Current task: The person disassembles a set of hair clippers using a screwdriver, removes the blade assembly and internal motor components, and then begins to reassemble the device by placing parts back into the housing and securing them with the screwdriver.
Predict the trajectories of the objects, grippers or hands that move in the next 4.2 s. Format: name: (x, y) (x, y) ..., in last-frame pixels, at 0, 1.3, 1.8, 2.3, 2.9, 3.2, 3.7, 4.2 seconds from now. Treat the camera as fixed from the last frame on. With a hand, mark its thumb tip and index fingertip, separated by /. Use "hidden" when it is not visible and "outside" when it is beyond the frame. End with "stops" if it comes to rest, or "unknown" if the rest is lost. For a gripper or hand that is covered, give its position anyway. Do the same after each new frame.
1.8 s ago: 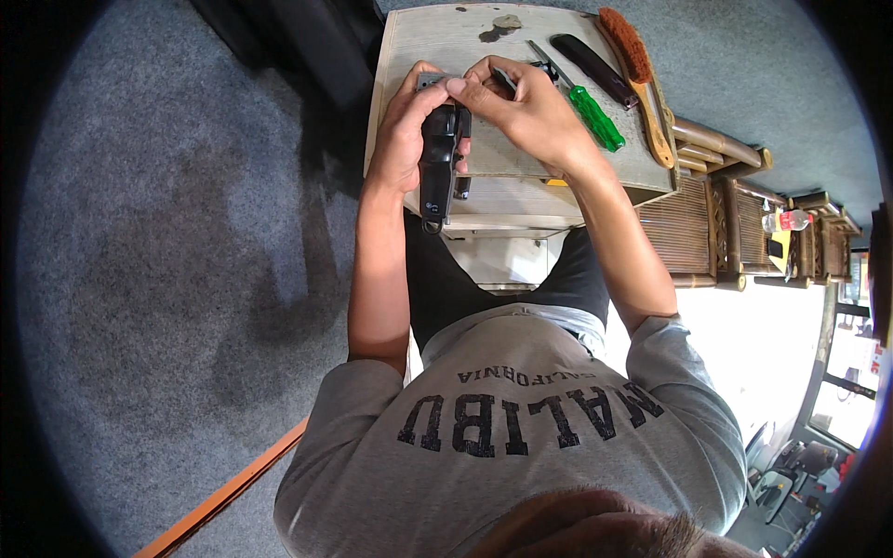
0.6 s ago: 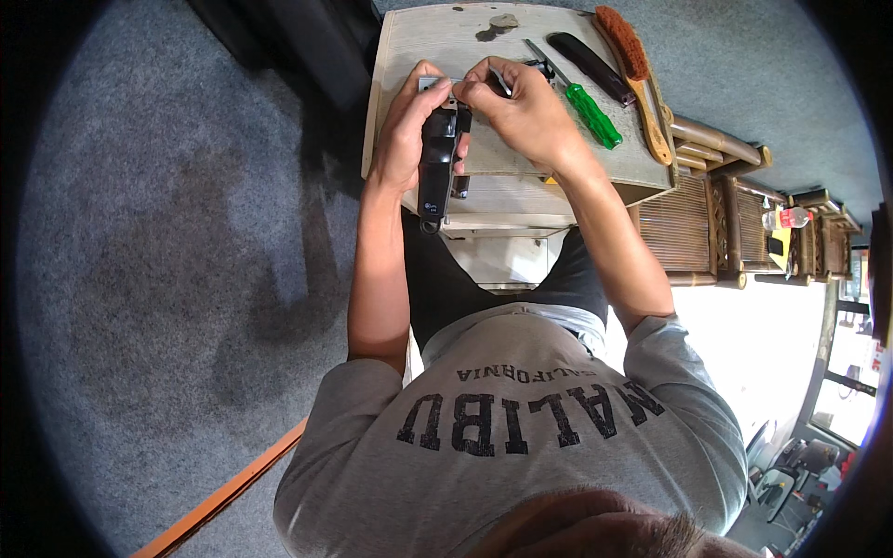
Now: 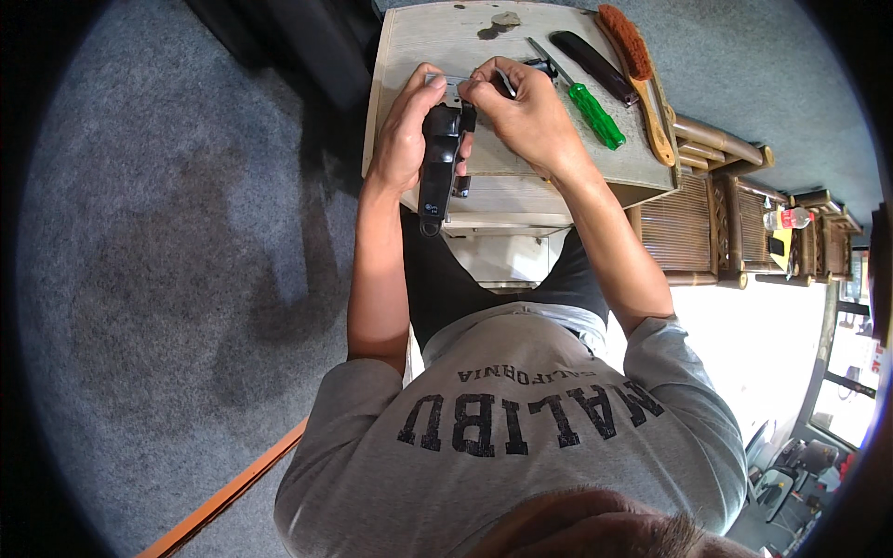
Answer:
silver toothed clipper blade: (504, 82) (512, 95) (518, 90) (511, 113) (504, 116) (499, 124) (509, 122) (475, 88)
right hand: (467, 89)/(472, 99) (495, 66)/(492, 71) (470, 95)/(480, 99) (464, 114)/(479, 107) (463, 108)/(470, 129) (465, 106)/(471, 127) (495, 99)/(496, 89) (473, 90)/(468, 71)

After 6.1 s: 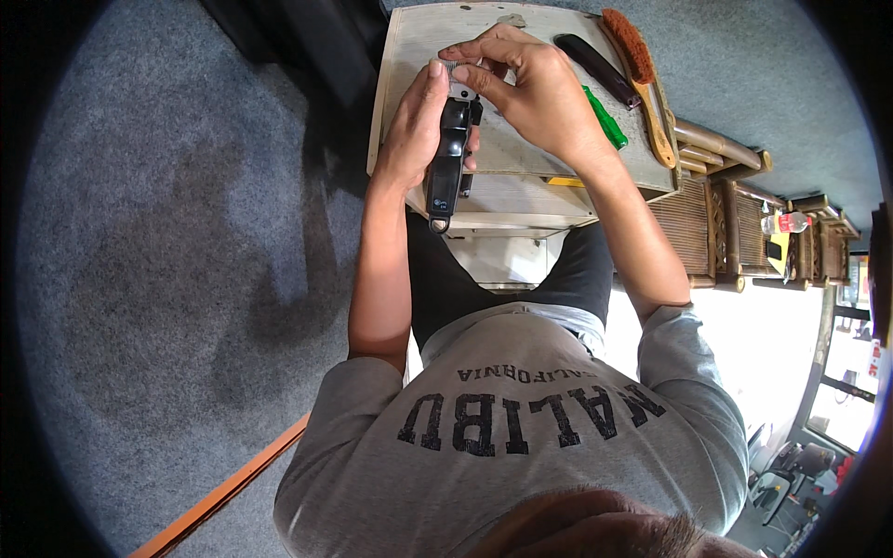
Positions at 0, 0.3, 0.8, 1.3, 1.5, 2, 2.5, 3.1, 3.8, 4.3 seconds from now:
small silver screw: hidden hidden hidden hidden hidden hidden hidden (503, 112) (500, 112) (476, 78)
left hand: (434, 62)/(471, 90) (436, 63)/(471, 82) (447, 63)/(470, 80) (454, 69)/(467, 83) (454, 69)/(464, 83) stops
right hand: (460, 77)/(453, 58) (459, 77)/(451, 57) (458, 79)/(453, 63) (463, 76)/(454, 63) (471, 74)/(462, 53) (477, 117)/(483, 109) (478, 114)/(485, 108) (555, 100)/(556, 91) (507, 118)/(515, 111) (486, 90)/(495, 79)

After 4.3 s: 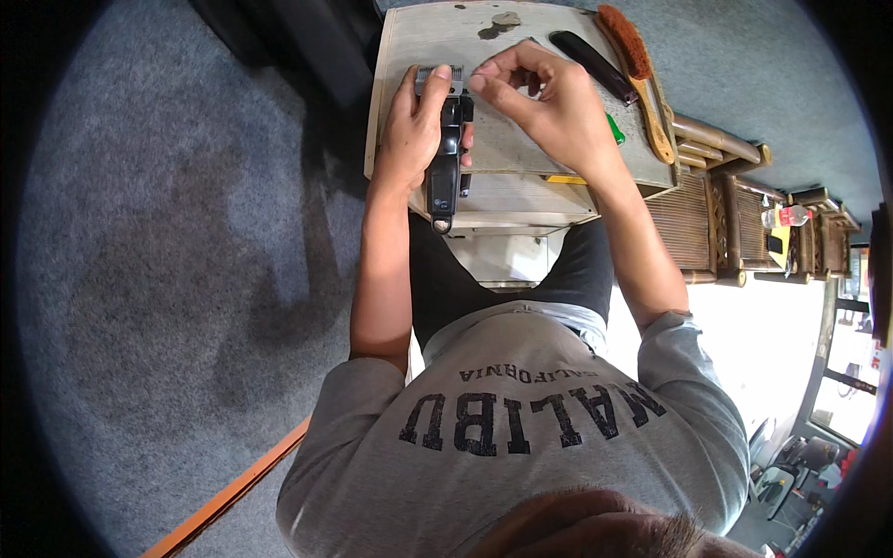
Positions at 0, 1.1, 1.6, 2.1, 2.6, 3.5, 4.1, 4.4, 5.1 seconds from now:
green-handled screwdriver: (580, 95) (580, 95) (580, 95) (577, 92) (608, 72) (576, 69) (479, 16) (483, 29) (495, 11)
small silver screw: (472, 77) hidden hidden (451, 91) (458, 88) (460, 87) hidden hidden hidden
left hand: (448, 68)/(454, 83) (445, 73)/(438, 73) (446, 68)/(448, 77) (445, 67)/(454, 90) (453, 66)/(456, 84) (456, 64)/(457, 83) (456, 68)/(457, 85) (455, 70)/(454, 87) (452, 71)/(461, 93)
right hand: (482, 89)/(491, 77) (435, 79)/(454, 61) (451, 87)/(461, 64) (577, 99)/(592, 83) (617, 92)/(625, 85) (605, 78)/(601, 51) (485, 3)/outside outside outside

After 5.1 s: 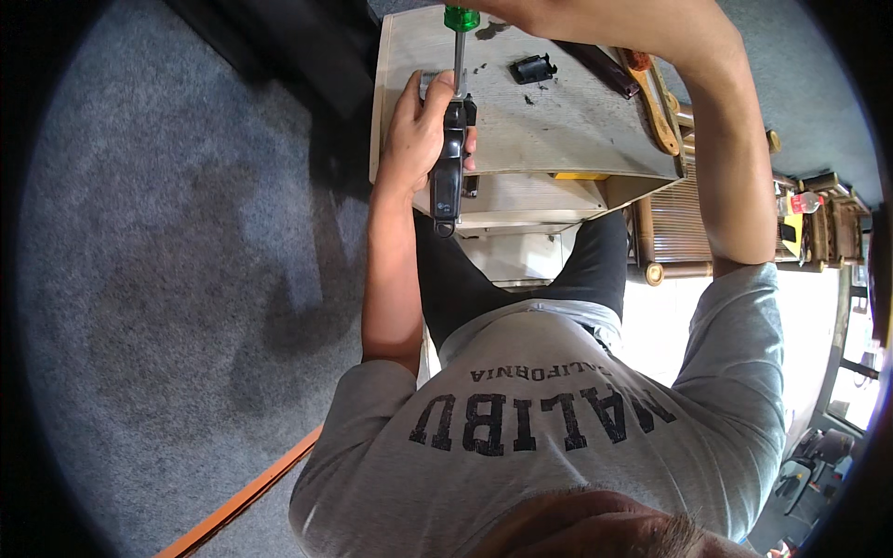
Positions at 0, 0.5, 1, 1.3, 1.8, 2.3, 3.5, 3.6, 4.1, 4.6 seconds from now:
green-handled screwdriver: (462, 18) (467, 20) (454, 24) (464, 20) (485, 28) (466, 25) (456, 21) (473, 21) (463, 24) (460, 27)

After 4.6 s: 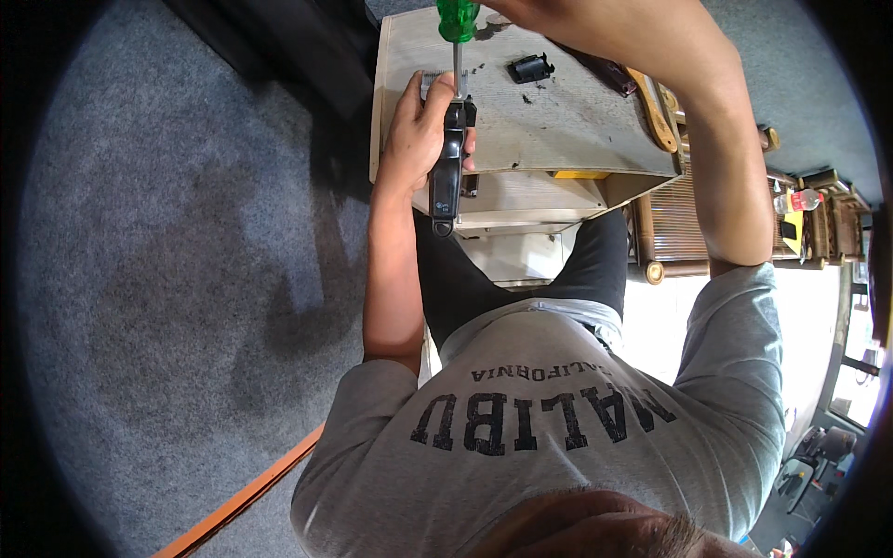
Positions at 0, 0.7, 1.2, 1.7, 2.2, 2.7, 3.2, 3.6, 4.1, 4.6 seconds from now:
green-handled screwdriver: (456, 28) (458, 25) (463, 23) (478, 16) (469, 19) (485, 16) outside (598, 58) (498, 97) (487, 101)
left hand: (452, 75)/(459, 95) (448, 77)/(460, 97) (455, 75)/(463, 94) (455, 77)/(466, 94) (450, 77)/(460, 98) (453, 77)/(456, 97) (446, 75)/(451, 93) (418, 72)/(446, 92) (428, 75)/(448, 93) (434, 79)/(449, 94)
right hand: outside outside outside outside outside outside outside (600, 75)/(587, 73) (474, 113)/(483, 112) (472, 121)/(484, 123)

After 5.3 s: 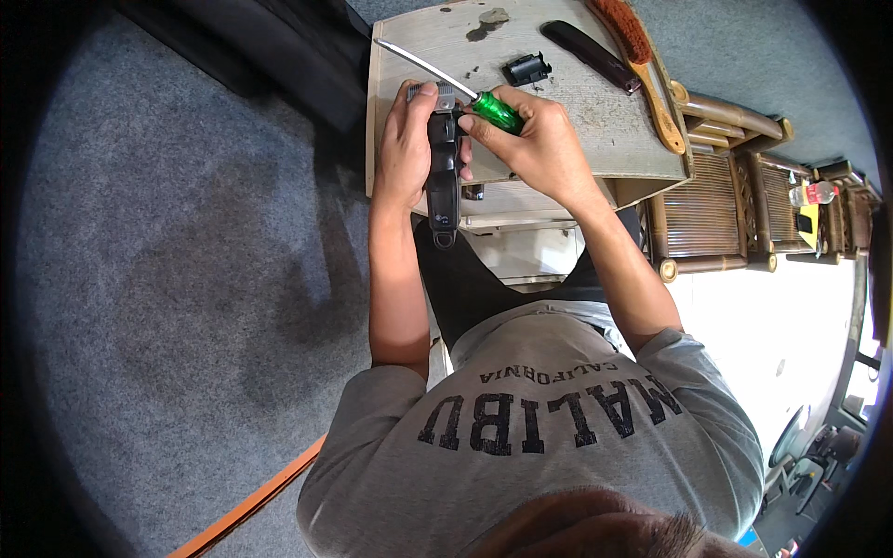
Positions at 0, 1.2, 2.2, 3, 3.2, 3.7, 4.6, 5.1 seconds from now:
silver toothed clipper blade: (434, 96) (445, 98) (412, 86) (411, 89) (414, 89) (436, 99) (438, 94) (448, 97)
green-handled screwdriver: (487, 105) (499, 101) (566, 83) (473, 83) (473, 87) (491, 43) (457, 70) (486, 42)
small silver screw: hidden hidden (460, 108) (460, 107) (456, 99) (440, 71) (433, 94) (436, 108)
left hand: (431, 85)/(447, 100) (456, 113)/(450, 79) (416, 91)/(415, 72) (426, 98)/(417, 83) (428, 101)/(424, 89) (419, 117)/(432, 85) (427, 106)/(442, 86) (427, 104)/(444, 92)
right hand: (469, 126)/(482, 128) (479, 124)/(492, 125) (520, 81)/(529, 116) (466, 99)/(484, 90) (467, 104)/(484, 92) (447, 70)/(459, 69) (446, 100)/(453, 85) (492, 73)/(492, 37)

